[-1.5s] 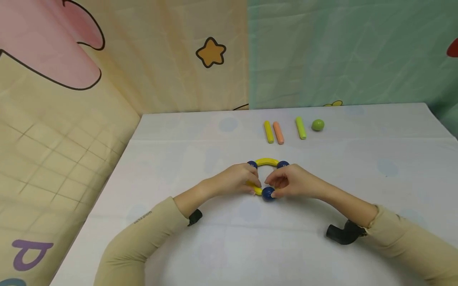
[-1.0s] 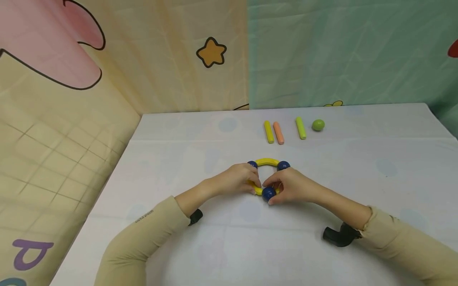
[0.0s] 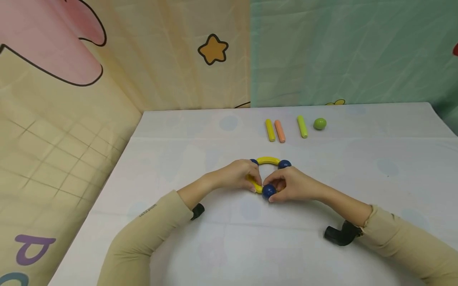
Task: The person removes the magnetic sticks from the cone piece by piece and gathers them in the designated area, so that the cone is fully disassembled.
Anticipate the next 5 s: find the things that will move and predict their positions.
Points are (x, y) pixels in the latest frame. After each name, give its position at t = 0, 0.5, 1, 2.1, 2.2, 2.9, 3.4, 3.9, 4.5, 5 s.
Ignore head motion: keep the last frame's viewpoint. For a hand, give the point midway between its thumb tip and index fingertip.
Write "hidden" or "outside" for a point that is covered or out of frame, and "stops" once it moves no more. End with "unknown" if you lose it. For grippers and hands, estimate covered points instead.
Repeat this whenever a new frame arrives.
dark blue ball: (269, 191) (270, 187) (277, 186) (287, 179) (287, 177) (311, 147) (334, 134) (336, 130) stops
curved yellow stick: (254, 184) (254, 184) (248, 184) (242, 185) stops
left hand: (257, 190) (258, 190) (250, 190) (243, 193) (244, 192) (250, 170) stops
right hand: (265, 195) (268, 189) (276, 188) (285, 180) (286, 178) (310, 147) (331, 132) (334, 126) (333, 126) (336, 123)

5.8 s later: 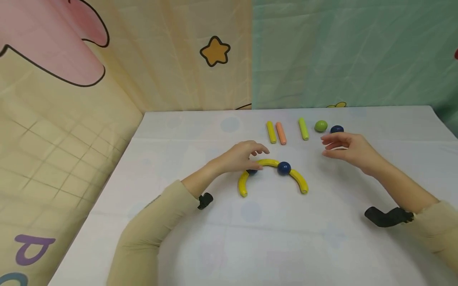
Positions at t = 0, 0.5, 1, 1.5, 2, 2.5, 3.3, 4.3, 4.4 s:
curved yellow stick: (300, 180) (300, 180) (299, 181) (299, 181) (305, 183) (307, 165) (298, 133) (291, 132) (292, 132)
left hand: (264, 162) (283, 163) (289, 168) stops
right hand: (323, 146) (301, 171) (292, 176) (292, 178) (299, 179) (301, 159) (294, 127) (288, 127) (289, 126)

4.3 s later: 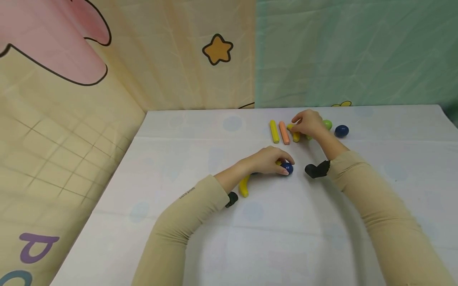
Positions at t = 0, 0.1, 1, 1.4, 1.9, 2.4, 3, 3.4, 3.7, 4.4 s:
left hand: (291, 169) (291, 169) (262, 161) (263, 167) (263, 168) (267, 161) stops
right hand: (291, 126) (292, 125) (295, 146) (286, 163) (283, 166) stops

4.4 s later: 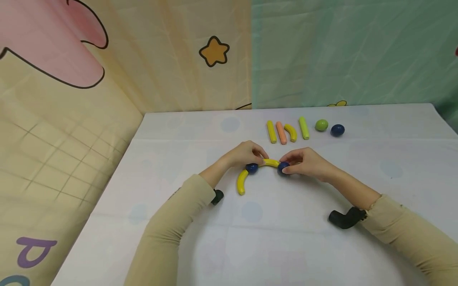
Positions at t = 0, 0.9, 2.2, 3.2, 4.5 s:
dark blue ball: (284, 168) (293, 171) (339, 145) (343, 142) (340, 141)
left hand: (265, 161) (265, 162) (265, 161) (265, 161) (253, 166)
right hand: (281, 168) (289, 171) (338, 142) (342, 138) (339, 137)

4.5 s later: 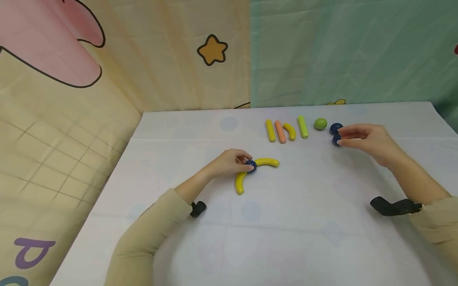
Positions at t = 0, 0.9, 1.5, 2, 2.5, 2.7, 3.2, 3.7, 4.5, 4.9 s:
curved yellow stick: (268, 161) (268, 161) (268, 166) (268, 169) (275, 168) (276, 165) (272, 152) (265, 138) (256, 129) (255, 129)
right hand: (338, 136) (268, 157) (263, 167) (263, 171) (270, 169) (271, 165) (267, 151) (261, 137) (251, 127) (252, 129)

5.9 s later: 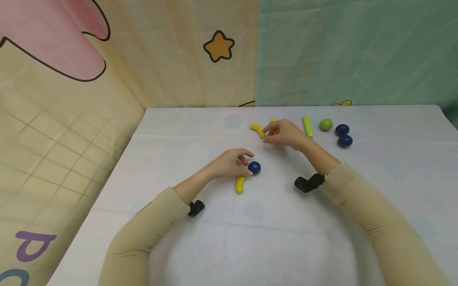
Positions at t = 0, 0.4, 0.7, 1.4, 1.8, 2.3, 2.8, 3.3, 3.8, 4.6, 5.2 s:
dark blue ball: (254, 168) (254, 168) (254, 168) (254, 168) (255, 169) (259, 172) (267, 179) (296, 165) (316, 151) (325, 137) (323, 138)
curved yellow stick: (240, 182) (241, 180) (241, 181) (241, 181) (240, 181) (242, 183) (242, 191) (234, 182) (234, 160) (240, 138) (242, 132)
left hand: (251, 167) (245, 175) (245, 177) (246, 178) (245, 177) (248, 180) (249, 190) (239, 180) (236, 156) (241, 133) (242, 127)
right hand: (261, 137) (255, 162) (253, 167) (249, 170) (250, 170) (254, 174) (264, 182) (292, 167) (312, 153) (320, 137) (319, 138)

